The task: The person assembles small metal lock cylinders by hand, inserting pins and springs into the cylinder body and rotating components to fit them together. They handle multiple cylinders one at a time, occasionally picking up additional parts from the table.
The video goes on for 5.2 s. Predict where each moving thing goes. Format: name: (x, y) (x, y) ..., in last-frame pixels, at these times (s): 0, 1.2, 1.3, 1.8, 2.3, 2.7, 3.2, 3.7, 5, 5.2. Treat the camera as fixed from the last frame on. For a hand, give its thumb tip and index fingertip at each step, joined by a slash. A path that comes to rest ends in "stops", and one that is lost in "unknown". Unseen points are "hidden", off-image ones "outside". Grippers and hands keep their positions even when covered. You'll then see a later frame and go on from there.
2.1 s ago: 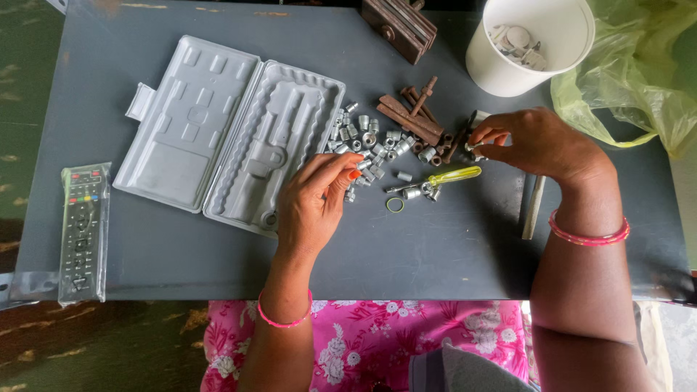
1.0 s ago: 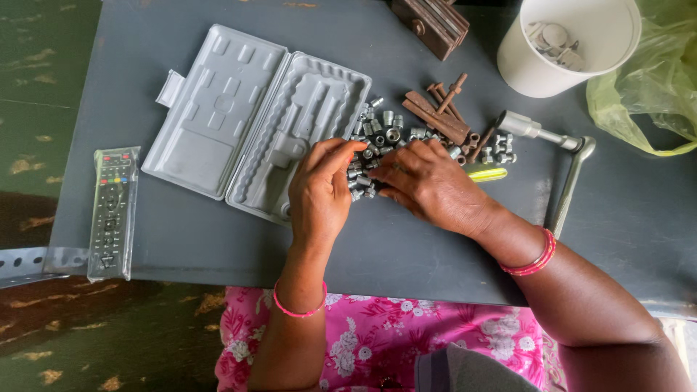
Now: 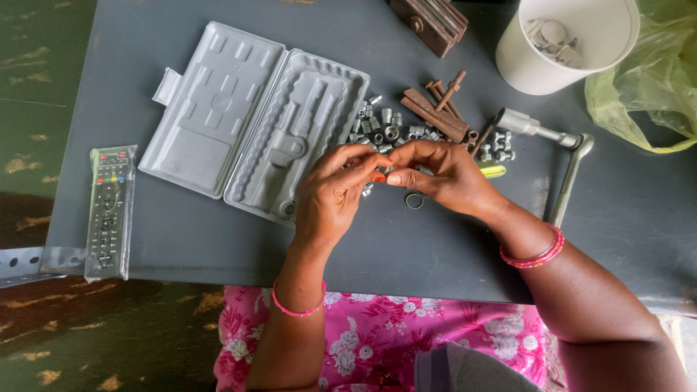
small silver metal cylinder: (386, 170) (387, 171) (384, 171) (387, 168) (386, 167) (384, 169) (384, 170) (387, 181) (520, 156) hidden
left hand: (369, 169)/(381, 151) (369, 165)/(382, 149) (368, 166)/(381, 147) (365, 166)/(380, 148) (365, 165)/(380, 147) (366, 166)/(381, 149) (368, 166)/(378, 149) (376, 171)/(381, 154) (382, 169)/(384, 151) (357, 158)/(364, 145)
right hand: (394, 178)/(385, 168) (404, 171)/(386, 151) (391, 170)/(374, 164) (395, 194)/(397, 136) (394, 194)/(396, 142) (397, 176)/(387, 160) (398, 173)/(387, 156) (399, 185)/(390, 178) (539, 147)/(528, 141) (509, 136)/(505, 125)

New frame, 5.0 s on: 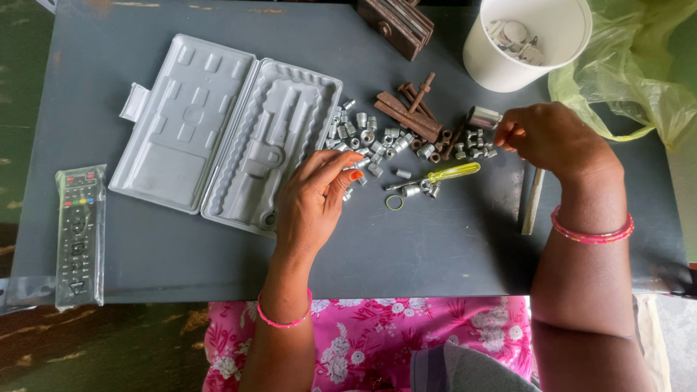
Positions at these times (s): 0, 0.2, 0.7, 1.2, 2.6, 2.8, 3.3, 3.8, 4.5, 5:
small silver metal cylinder: hidden hidden hidden (359, 178) (367, 170) stops
left hand: (356, 171)/(356, 153) (330, 162)/(337, 149) (348, 203)/(337, 188) (361, 192)/(351, 181) (354, 164)/(355, 170) stops
right hand: (507, 140)/(497, 135) (477, 132)/(473, 121) (391, 186)/(385, 169) (378, 191)/(367, 161) (376, 185)/(366, 163) (375, 182)/(367, 155) (372, 188)/(371, 154) (369, 189)/(367, 158) (368, 191)/(365, 156) (376, 180)/(373, 154)

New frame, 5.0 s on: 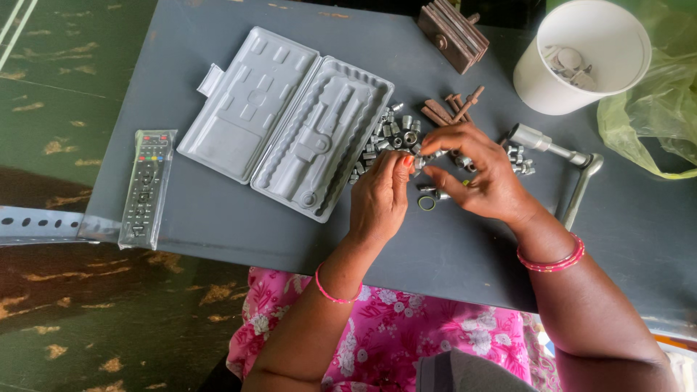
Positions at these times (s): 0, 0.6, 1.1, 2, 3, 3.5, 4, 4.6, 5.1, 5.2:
small silver metal cylinder: (419, 162) (418, 162) (420, 167) (427, 171) (465, 157) (531, 167) (531, 159) hidden hidden hidden
left hand: (406, 158)/(408, 161) (406, 158)/(407, 161) (409, 159)/(409, 159) (420, 163)/(418, 161) (417, 164)/(420, 167) (407, 159)/(418, 167) (405, 157)/(416, 166) (365, 150)/(378, 138) (332, 153)/(338, 137) (332, 152)/(339, 138)
right hand: (428, 176)/(429, 151) (420, 180)/(421, 152) (429, 170)/(420, 160) (439, 166)/(430, 163) (483, 160)/(476, 148) (538, 154)/(532, 148) (542, 159)/(535, 148) (506, 154)/(503, 145) (403, 192)/(397, 170) (394, 191)/(390, 171)

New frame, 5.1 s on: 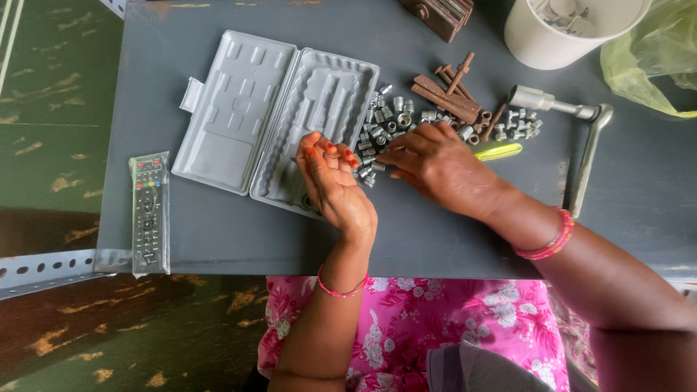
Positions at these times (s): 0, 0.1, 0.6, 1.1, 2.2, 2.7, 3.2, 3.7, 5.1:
left hand: (311, 153)/(317, 135) (312, 152)/(317, 135) (327, 148)/(333, 132) (391, 148)/(397, 130) (384, 149)/(386, 142) (392, 147)/(385, 136) (387, 152)/(392, 149) (392, 160)/(394, 149) (391, 152)/(396, 146)
right hand: (395, 179)/(385, 158) (386, 180)/(378, 159) (393, 175)/(392, 155) (411, 147)/(414, 125) (404, 158)/(405, 143) (409, 158)/(405, 134) (408, 172)/(406, 147) stops

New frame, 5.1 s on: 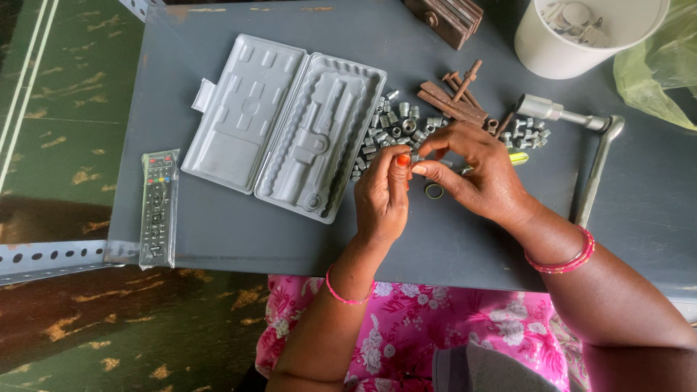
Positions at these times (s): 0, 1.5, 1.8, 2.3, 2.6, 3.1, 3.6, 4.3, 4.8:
left hand: (403, 156)/(408, 151) (399, 154)/(404, 150) (398, 153)/(406, 151) (399, 154)/(408, 158) (398, 151)/(405, 163) (403, 155)/(412, 154) (406, 154)/(414, 160) (399, 158)/(409, 173) (403, 163)/(417, 164)
right hand: (417, 171)/(421, 152) (418, 177)/(423, 150) (423, 176)/(427, 146) (427, 162)/(415, 157) (429, 162)/(413, 157) (428, 158)/(414, 158) (435, 158)/(418, 159) (428, 165)/(412, 164) (434, 164)/(417, 165)

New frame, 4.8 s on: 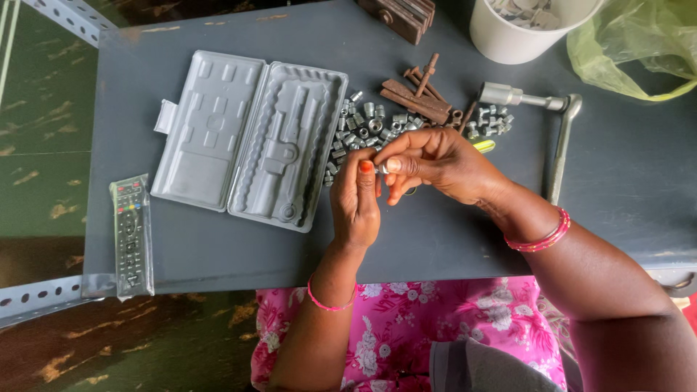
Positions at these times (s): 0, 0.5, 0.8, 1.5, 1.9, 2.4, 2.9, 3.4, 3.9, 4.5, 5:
small silver metal cylinder: (383, 168) (430, 140) (508, 126) (498, 149) stops
small silver metal cylinder: hidden hidden hidden hidden hidden hidden (375, 151) (379, 152) (386, 161) stops
left hand: (366, 163)/(381, 163) (362, 156)/(379, 159) (369, 157)/(384, 161) (368, 154)/(384, 161) (304, 164)/(322, 156) (293, 166)/(310, 156) (344, 151)/(345, 136) (372, 158)/(374, 137) (369, 160)/(382, 163) (369, 160)/(378, 163) (368, 161)/(375, 162)
right hand: (396, 162)/(380, 164) (460, 137)/(445, 129) (528, 129)/(524, 123) (499, 146)/(516, 153) (427, 148)/(422, 136) (373, 174)/(366, 153) (381, 165)/(377, 141) (383, 161)/(382, 140) (384, 168)/(381, 152) (384, 182)/(385, 155) (383, 183)/(386, 150)

